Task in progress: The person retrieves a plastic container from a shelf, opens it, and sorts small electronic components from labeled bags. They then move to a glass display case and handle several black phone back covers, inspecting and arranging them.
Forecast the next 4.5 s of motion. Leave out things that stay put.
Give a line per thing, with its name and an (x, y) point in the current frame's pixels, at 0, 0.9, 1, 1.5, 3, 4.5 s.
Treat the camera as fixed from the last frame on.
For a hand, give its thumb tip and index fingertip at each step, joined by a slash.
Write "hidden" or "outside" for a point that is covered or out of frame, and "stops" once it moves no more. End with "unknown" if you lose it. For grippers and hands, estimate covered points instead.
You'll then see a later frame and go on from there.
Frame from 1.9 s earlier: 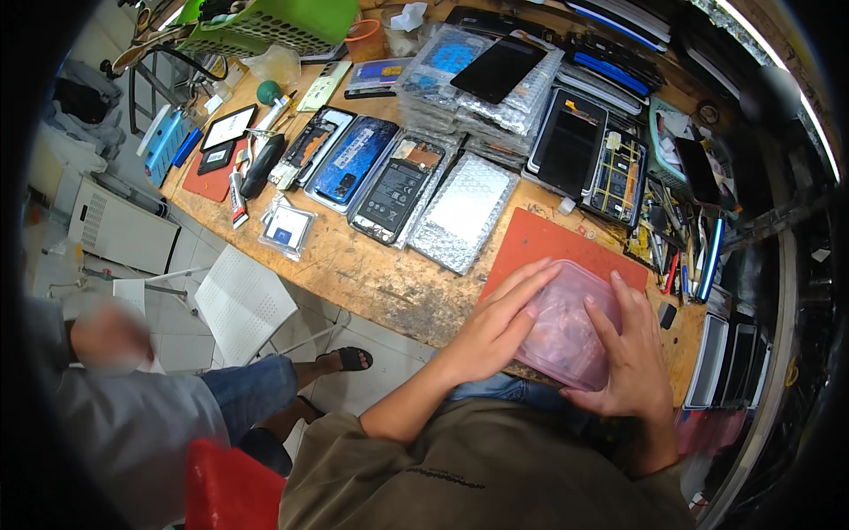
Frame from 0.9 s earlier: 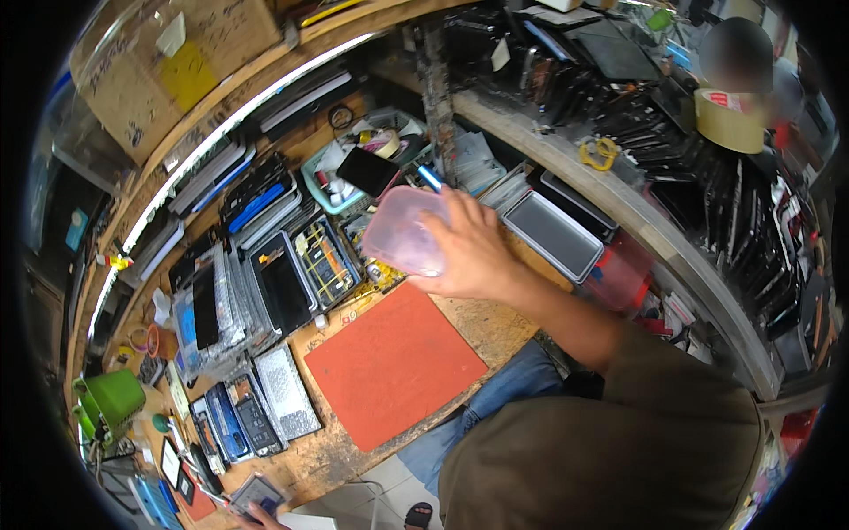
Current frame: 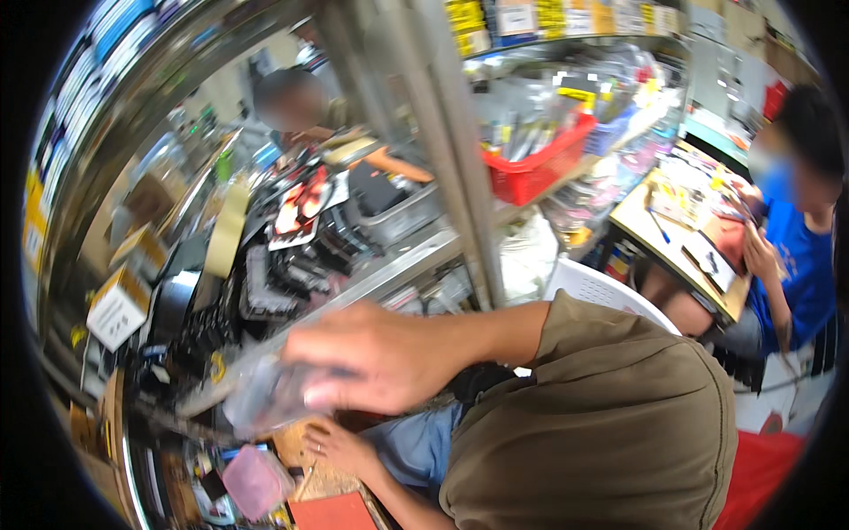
left hand: (343, 429)/(318, 412) (358, 428)/(336, 417) (359, 427)/(338, 419) (293, 412)/(283, 403) (276, 330)/(223, 307) (213, 316)/(208, 320)
right hand: (323, 394)/(301, 360) (324, 279)/(325, 272) (277, 442)/(274, 436) (287, 513)/(284, 493) (301, 294)/(279, 278) (302, 300)/(280, 285)

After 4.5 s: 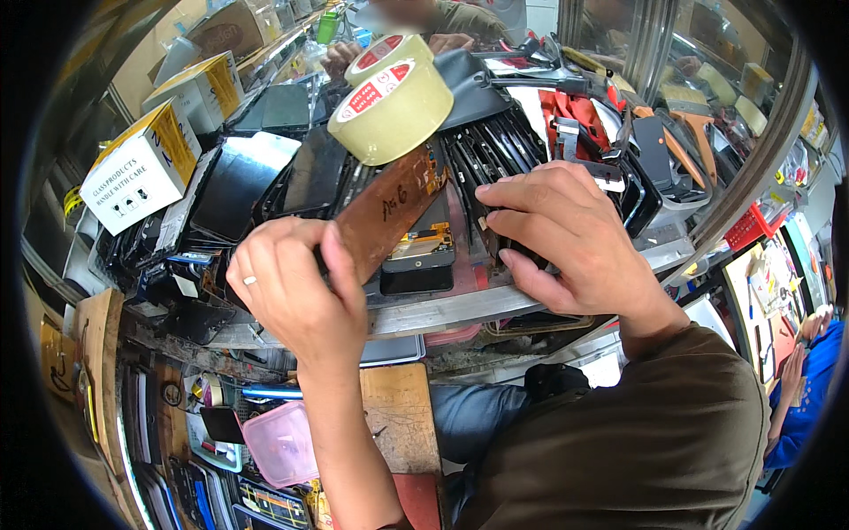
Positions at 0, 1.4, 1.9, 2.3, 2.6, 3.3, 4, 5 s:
white phone screen with red backing: (557, 126) (557, 126) (557, 126) (557, 126) (557, 126) (555, 138) (454, 128) (182, 325)
red and black cable bundle: (590, 122) (590, 122) (590, 122) (590, 122) (582, 138) (603, 55) (739, 148) (739, 148)
copper-backed phone screen: (389, 209) (385, 230) (392, 209) stops
bunch of black phone frames: (488, 179) (482, 215) (489, 176) (476, 208) (464, 219) stops
left hand: (331, 227)/(319, 233) (381, 247)/(363, 188) (534, 238)/(554, 178) (459, 266)/(425, 175) (443, 266)/(440, 215) (530, 211)/(541, 160) (370, 130)/(379, 131) (154, 410)/(153, 385)
right hand: (519, 254)/(503, 222) (516, 276)/(509, 239) (647, 197)/(659, 174) (621, 203)/(628, 150) (589, 178)/(579, 132) (592, 79)/(610, 51) (607, 172)/(627, 95) (596, 362)/(581, 358)

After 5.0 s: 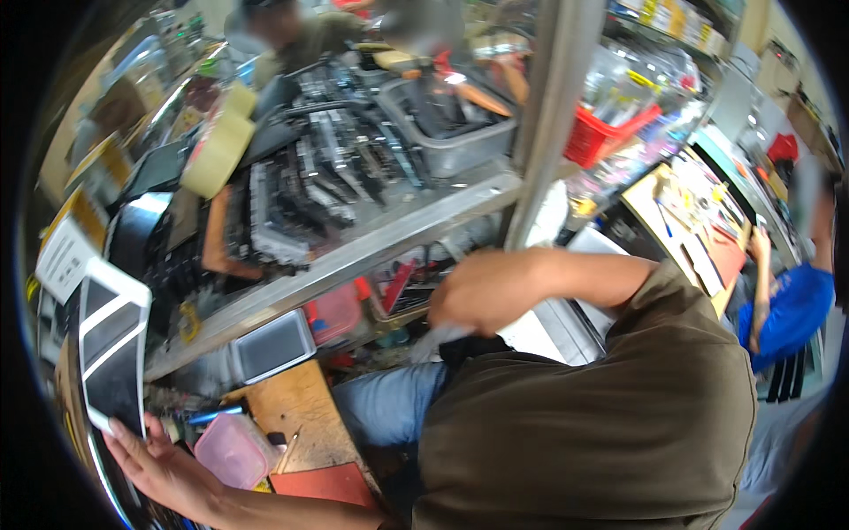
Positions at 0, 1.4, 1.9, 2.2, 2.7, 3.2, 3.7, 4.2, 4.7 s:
white phone screen with red backing: (113, 348) (152, 454) (169, 507) (186, 517) hidden hidden hidden hidden hidden
left hand: (107, 420)/(108, 410) (160, 482)/(157, 477) (183, 508)/(180, 513) outside unknown
right hand: (467, 321)/(451, 320) (539, 174)/(541, 163) (478, 338)/(473, 335) (411, 390)/(406, 389) (406, 395)/(401, 394) stops

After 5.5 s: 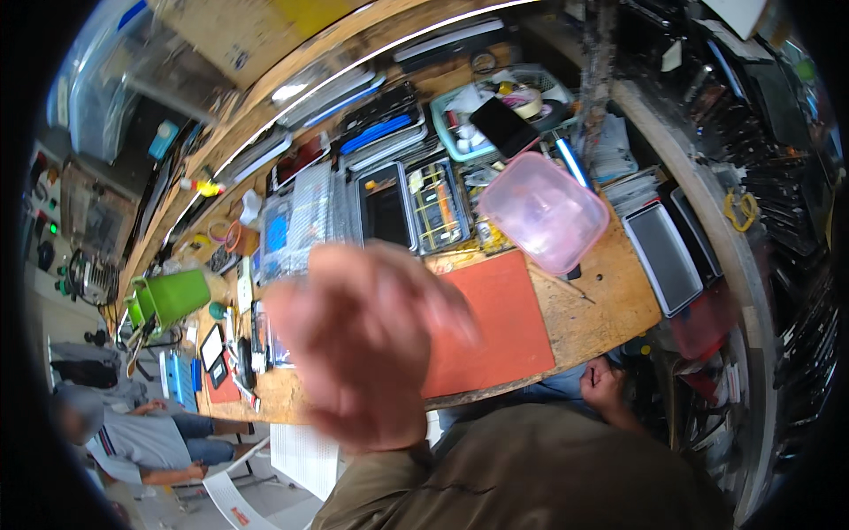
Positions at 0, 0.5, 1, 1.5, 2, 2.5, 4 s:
dark gray phone screen: hidden hidden (814, 195) (814, 195) (815, 197) (811, 137) hidden
large glossy glass screen panel: hidden hidden (811, 125) (811, 125) (811, 125) hidden (786, 112)
left hand: (319, 365)/(329, 298) outside/(739, 430) (706, 115)/(706, 102) (797, 130)/(792, 125) (793, 220)/(811, 205) (805, 125)/(794, 113) (752, 87)/(744, 68)
right hand: (588, 369)/(589, 369) (576, 371)/(580, 367) (571, 368)/(575, 366) (566, 370)/(570, 357) (566, 371)/(573, 363) (567, 366)/(572, 355) (570, 366)/(573, 363)

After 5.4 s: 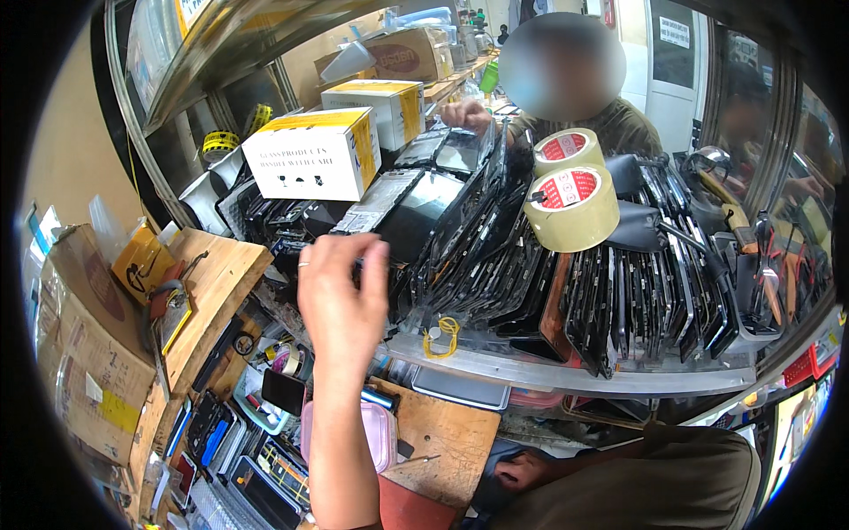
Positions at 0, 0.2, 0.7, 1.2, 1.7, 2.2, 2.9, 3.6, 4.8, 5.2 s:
white cardboard box with yellow tape: (313, 155) (313, 155) (313, 155) (313, 155) (313, 155) (313, 155) (313, 155) (313, 155) (295, 115) (245, 143)
silver-backed phone screen: (379, 201) (379, 201) (383, 200) (386, 198) (395, 178) (416, 171) (411, 202) (422, 206) stops
left hand: (376, 251)/(366, 237) (401, 259)/(386, 237) (371, 208)/(372, 205) (381, 242)/(373, 228) (343, 219)/(343, 204) (370, 223)/(372, 204) (356, 237)/(356, 225) (375, 263)/(375, 242) (202, 445)/(206, 435) (219, 428)/(220, 421)
right hand: (500, 480)/(497, 475) (502, 480)/(499, 475) (501, 481)/(497, 475) (499, 480)/(497, 475) (501, 482)/(499, 477) (506, 483)/(501, 477) (505, 477)/(502, 473) (504, 480)/(503, 473) (355, 143)/(298, 81) (279, 145)/(240, 116)

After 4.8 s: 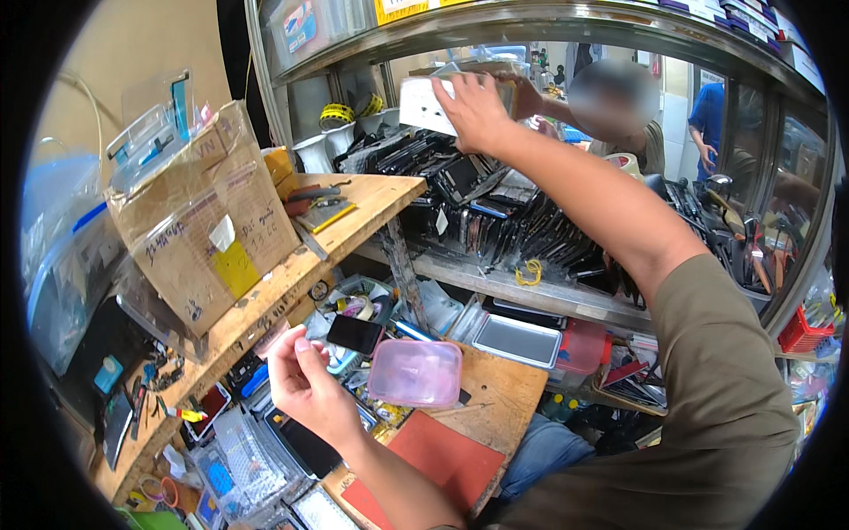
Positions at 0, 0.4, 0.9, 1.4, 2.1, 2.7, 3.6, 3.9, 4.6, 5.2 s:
white cardboard box with yellow tape: (431, 105) (371, 119) (378, 121) (389, 120) stops
blue-edged phone frame: (488, 209) (488, 209) (488, 209) (488, 209) (488, 209) (498, 193) (473, 182) (474, 178) (477, 187) (511, 196)
left hand: (297, 338)/(303, 330) (311, 333)/(313, 328) (299, 339)/(300, 330) (270, 350)/(270, 340) (273, 353)/(272, 344) (270, 351)/(270, 342) (276, 347)/(275, 338) (273, 351)/(272, 341) (282, 344)/(283, 337) (442, 270)/(444, 264)
right hand: (466, 138)/(434, 81) (397, 127)/(369, 96) (410, 136)/(401, 126) (492, 180)/(478, 181) (487, 190)/(465, 166) (490, 177)/(459, 161) (489, 200)/(447, 172) (496, 182)/(453, 175) (499, 183)/(478, 162) (527, 185)/(530, 178)

